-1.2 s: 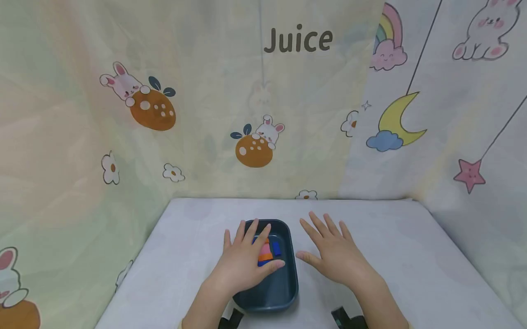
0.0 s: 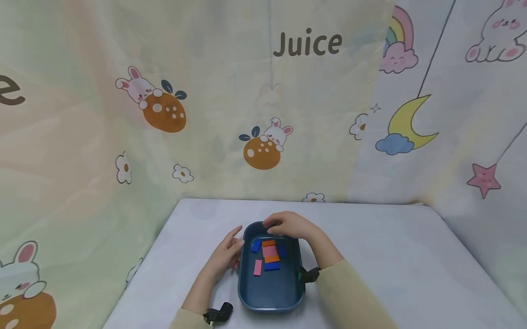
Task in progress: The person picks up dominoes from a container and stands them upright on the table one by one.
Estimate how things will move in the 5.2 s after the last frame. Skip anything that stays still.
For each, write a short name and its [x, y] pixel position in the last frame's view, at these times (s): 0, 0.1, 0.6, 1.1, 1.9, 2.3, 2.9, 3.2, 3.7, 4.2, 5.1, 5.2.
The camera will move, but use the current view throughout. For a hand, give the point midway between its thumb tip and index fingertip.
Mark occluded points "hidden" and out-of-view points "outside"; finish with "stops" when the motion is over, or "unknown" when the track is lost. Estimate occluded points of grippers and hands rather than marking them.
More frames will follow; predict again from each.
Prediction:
blue domino: [256, 246] [256, 246] [255, 247] [258, 249] [263, 233] [299, 225] [328, 242] stops
right hand: [267, 230] [262, 233] [254, 245] [257, 251] [266, 237] [300, 226] [332, 242] [332, 243] [332, 243] [324, 230] [254, 244] [253, 247]

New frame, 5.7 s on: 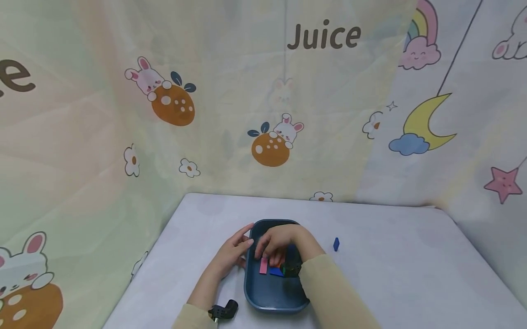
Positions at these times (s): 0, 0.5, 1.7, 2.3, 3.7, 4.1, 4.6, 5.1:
pink domino: [263, 265] [261, 253] [265, 241] [303, 224] [349, 243] stops
right hand: [261, 258] [263, 251] [267, 245] [306, 231] [351, 245] [351, 245] [350, 244] [354, 238]

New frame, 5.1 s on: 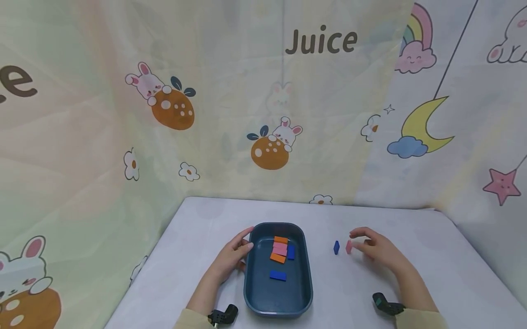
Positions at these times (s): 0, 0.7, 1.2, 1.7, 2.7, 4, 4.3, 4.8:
blue domino: [278, 275] [278, 275] [278, 275] [277, 275] [267, 264] [269, 253] [271, 243] [317, 227]
right hand: [354, 240] [307, 234] [275, 254] [267, 262] [266, 258] [270, 255] [275, 246] [320, 230]

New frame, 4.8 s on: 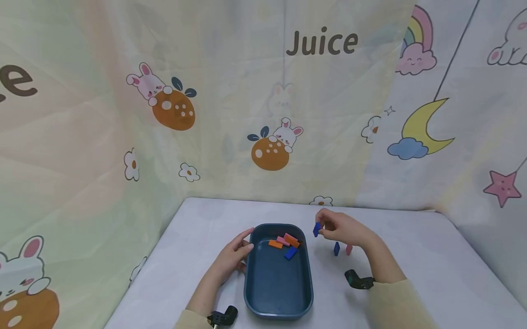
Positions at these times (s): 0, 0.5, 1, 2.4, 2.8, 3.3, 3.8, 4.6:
blue domino: [317, 228] [357, 236] [362, 247] stops
right hand: [320, 231] [362, 237] [367, 248] [350, 235] [306, 230] [275, 234] [269, 243] [271, 250]

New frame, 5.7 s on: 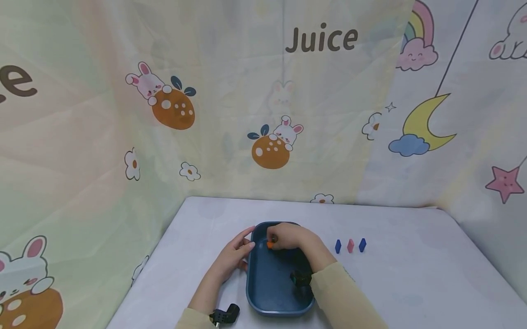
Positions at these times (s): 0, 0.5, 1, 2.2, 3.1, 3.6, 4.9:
orange domino: [271, 244] [275, 237] [294, 233] [343, 259] stops
right hand: [271, 247] [276, 240] [297, 236] [345, 261] [348, 262] [335, 250] [270, 245]

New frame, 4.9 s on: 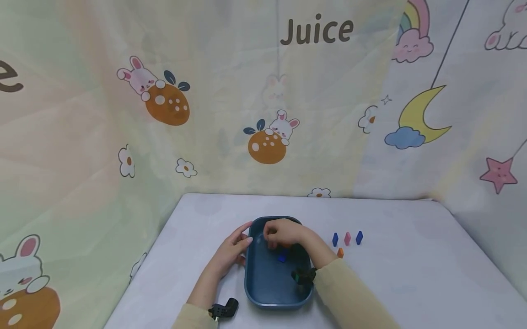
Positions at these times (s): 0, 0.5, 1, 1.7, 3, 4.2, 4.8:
pink domino: hidden [270, 241] [271, 242] [266, 246] [286, 224] [355, 249] [355, 254]
right hand: [268, 240] [269, 240] [270, 244] [268, 247] [289, 231] [359, 254] [359, 258]

